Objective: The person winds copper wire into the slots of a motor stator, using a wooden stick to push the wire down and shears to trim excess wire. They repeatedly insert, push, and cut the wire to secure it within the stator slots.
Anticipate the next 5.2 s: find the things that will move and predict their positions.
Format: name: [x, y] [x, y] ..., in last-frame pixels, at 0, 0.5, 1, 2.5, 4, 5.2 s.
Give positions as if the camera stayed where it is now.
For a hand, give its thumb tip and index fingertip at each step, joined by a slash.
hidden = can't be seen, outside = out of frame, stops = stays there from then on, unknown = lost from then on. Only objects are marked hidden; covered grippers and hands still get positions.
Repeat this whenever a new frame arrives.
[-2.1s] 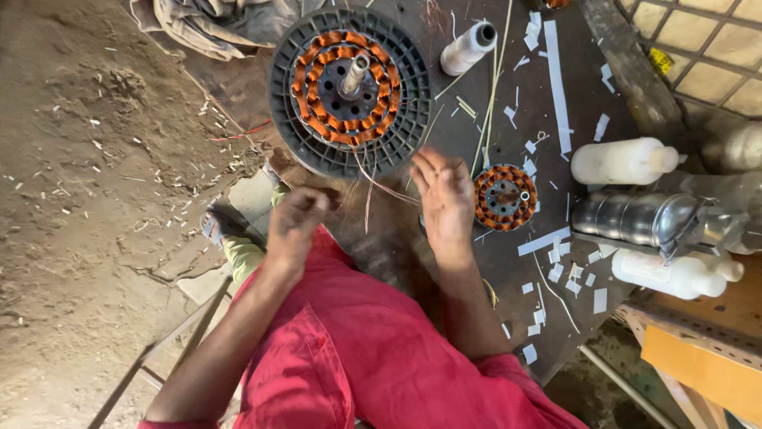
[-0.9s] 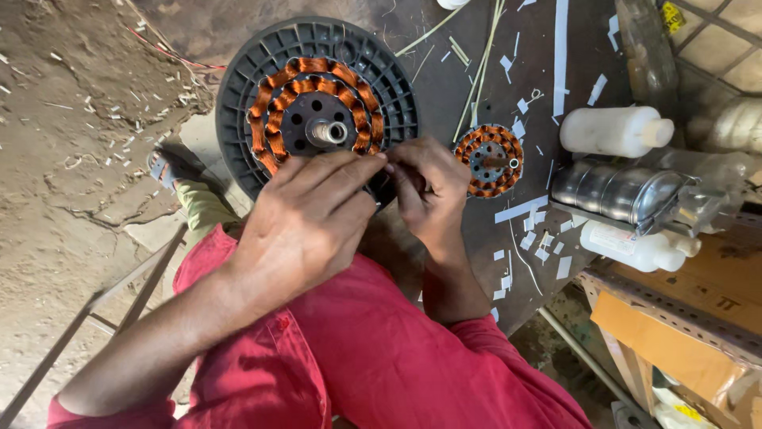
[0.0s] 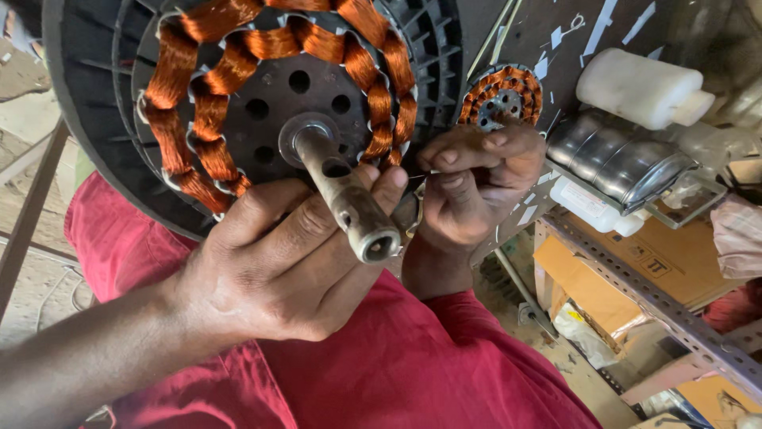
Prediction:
copper-wound stator with steel shaft: [280, 101] [283, 106] [276, 109] [292, 106] [280, 116] [269, 113]
black ribbed plastic spool: [256, 89] [260, 98] [258, 102] [296, 93] [288, 104] [279, 99]
left hand: [371, 212]/[385, 202] [370, 214]/[384, 207] [360, 218]/[376, 209] [312, 227]/[329, 234] [356, 211]/[361, 188] [323, 226]/[337, 183]
right hand: [455, 171]/[490, 138] [450, 173]/[493, 143] [414, 183]/[441, 174] [385, 167]/[408, 163] [385, 195]/[392, 183] [354, 202]/[374, 176]

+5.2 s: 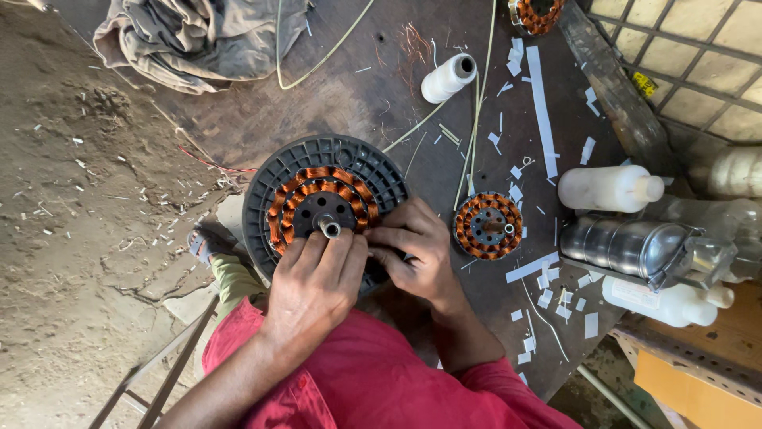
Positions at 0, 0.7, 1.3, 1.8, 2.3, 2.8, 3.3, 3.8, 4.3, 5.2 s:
copper-wound stator with steel shaft: [321, 214] [321, 199] [334, 198] [329, 209] [329, 209] [318, 209] [323, 217] [311, 233] [328, 238] [333, 215]
black ribbed plastic spool: [326, 217] [315, 199] [322, 198] [328, 206] [328, 206] [328, 206] [328, 206] [328, 206] [328, 226] [324, 216]
left hand: [350, 263]/[353, 235] [353, 232]/[352, 239] [364, 245]/[379, 215] [452, 317]/[444, 271] [426, 327]/[416, 335] [295, 413]/[324, 408] [301, 356]/[319, 336] [346, 319]/[349, 320] [309, 311]/[250, 229] [351, 276]/[363, 247]
right hand: [366, 251]/[371, 230] [402, 214]/[405, 199] [410, 208]/[413, 195] [537, 266]/[547, 247] [456, 280]/[467, 241] [357, 260]/[347, 229] [354, 268]/[347, 246] [356, 322]/[362, 316] [396, 237]/[394, 231] [402, 246]/[406, 240]

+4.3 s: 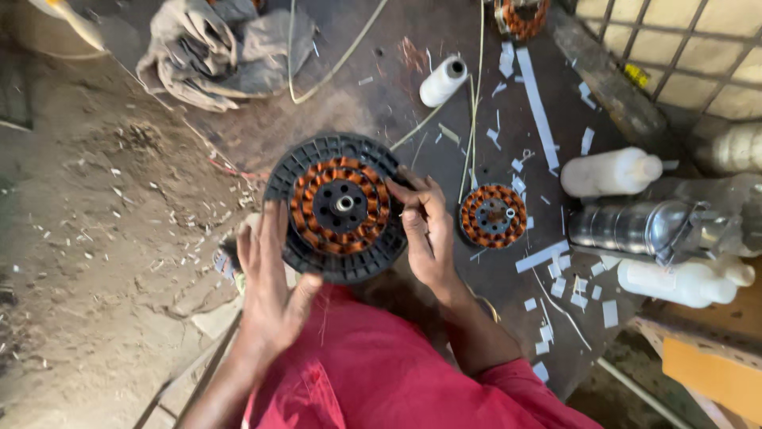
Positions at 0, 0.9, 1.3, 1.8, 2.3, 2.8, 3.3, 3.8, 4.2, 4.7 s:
copper-wound stator with steel shaft: [341, 205] [345, 187] [341, 189] [341, 196] [341, 200] [339, 200] [339, 200] [341, 196] [344, 191] [346, 186]
left hand: [322, 272]/[267, 199] [362, 248]/[374, 220] [385, 237]/[395, 219] [386, 239]/[397, 228] [385, 244]/[389, 238] [384, 245]/[392, 233] [382, 236]/[387, 234] [388, 236]/[389, 234] [387, 237]/[395, 224] [387, 235]/[392, 222]
right hand: [405, 210]/[404, 207] [412, 224]/[415, 218] [422, 230]/[435, 233] [419, 242]/[432, 241] [411, 239]/[430, 240] [420, 250]/[427, 241] [419, 248]/[431, 238] [409, 251]/[420, 240] [410, 239]/[417, 236] [406, 235]/[408, 230]

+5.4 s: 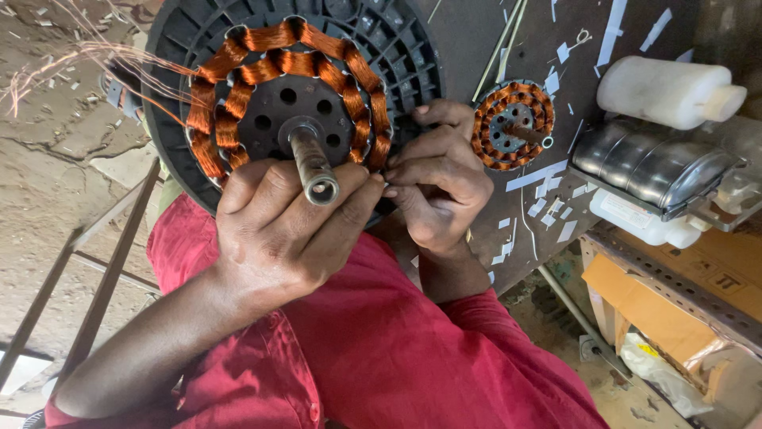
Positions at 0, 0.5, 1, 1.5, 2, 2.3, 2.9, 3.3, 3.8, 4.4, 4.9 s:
copper-wound stator with steel shaft: [289, 113] [307, 105] [332, 118] [305, 114] [265, 165] [232, 228] [181, 202] [196, 184] [153, 58] [234, 166] [234, 166]
black ribbed plastic spool: [293, 101] [314, 94] [344, 100] [327, 103] [274, 163] [244, 223] [219, 166] [232, 146] [199, 53] [255, 156] [255, 156]
brass-handled shears: hidden [468, 228] [468, 228] [468, 228] [468, 228] [468, 228] [468, 228] [468, 228] [428, 259] [441, 247] [398, 243]
thin cream insulation sleeve: [435, 10] [435, 10] [435, 10] [435, 10] [435, 10] [435, 10] [435, 10] [435, 10] [435, 10] [444, 128] [405, 185]
left hand: [362, 192]/[376, 176] [353, 180]/[370, 175] [368, 192]/[378, 162] [341, 218]/[363, 193] [307, 263]/[313, 267] [173, 274]/[132, 264] [260, 262]/[94, 168] [250, 265]/[78, 145] [220, 197]/[35, 121] [390, 170]/[385, 154] [348, 209]/[352, 204]
right hand: [380, 183]/[391, 178] [391, 178]/[393, 165] [397, 163]/[409, 137] [391, 205]/[396, 171] [370, 239]/[381, 202] [254, 210]/[292, 193] [307, 246]/[245, 235] [243, 281]/[207, 255] [431, 265]/[432, 252] [462, 296]/[464, 279] [419, 289]/[424, 279]

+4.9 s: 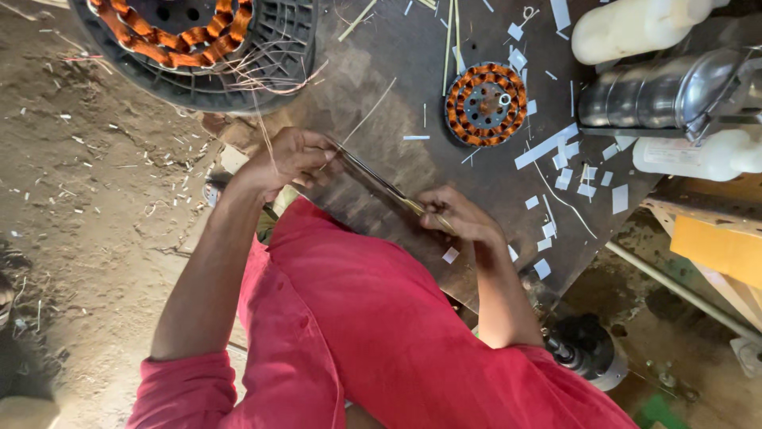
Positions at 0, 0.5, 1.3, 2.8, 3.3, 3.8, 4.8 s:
brass-handled shears: [395, 194] [367, 177] [419, 148] [389, 171] [379, 178] [377, 177] [447, 146]
thin cream insulation sleeve: [367, 117] [359, 125] [364, 115] [360, 112] [366, 128] [364, 128] [353, 102]
left hand: [331, 156]/[337, 158] [327, 156]/[332, 162] [338, 133]/[338, 128] [344, 150]/[347, 147] [342, 157]/[345, 155] [340, 155]/[344, 157] [337, 95]/[348, 85]
right hand: [421, 222]/[430, 223] [388, 206]/[398, 211] [446, 196]/[438, 197] [405, 209]/[418, 207] [398, 216]/[412, 208] [388, 220]/[411, 204] [467, 190]/[458, 192]

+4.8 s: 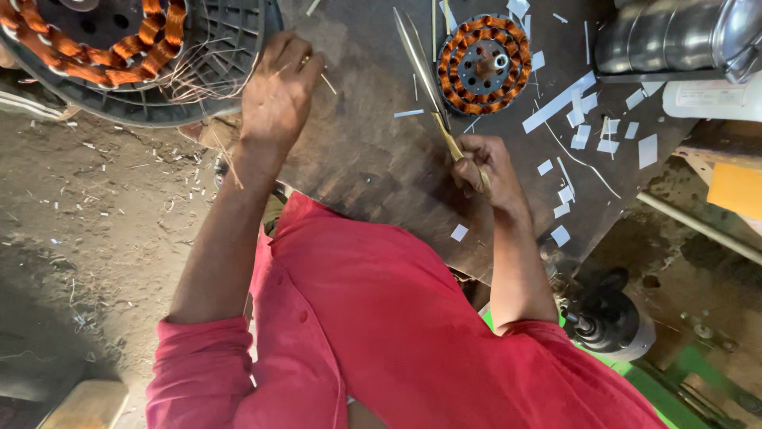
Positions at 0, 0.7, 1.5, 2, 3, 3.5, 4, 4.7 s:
brass-handled shears: [437, 117] [394, 143] [394, 153] [388, 163] [372, 144] [356, 125] [341, 132] [341, 132]
thin cream insulation sleeve: [325, 81] [345, 104] [347, 117] [357, 129] [329, 74] [329, 74] hidden hidden
left hand: [305, 77]/[315, 64] [336, 113]/[339, 114] [338, 136]/[341, 127] [339, 147]/[346, 133] [291, 162]/[297, 154] [239, 194]/[248, 186] [167, 208]/[172, 196] [25, 114]/[35, 99]
right hand: [461, 167]/[455, 168] [404, 190]/[430, 184] [415, 193]/[433, 193] [413, 199]/[425, 200] [383, 192]/[408, 179] [397, 176]/[391, 162] [316, 117]/[322, 82] outside

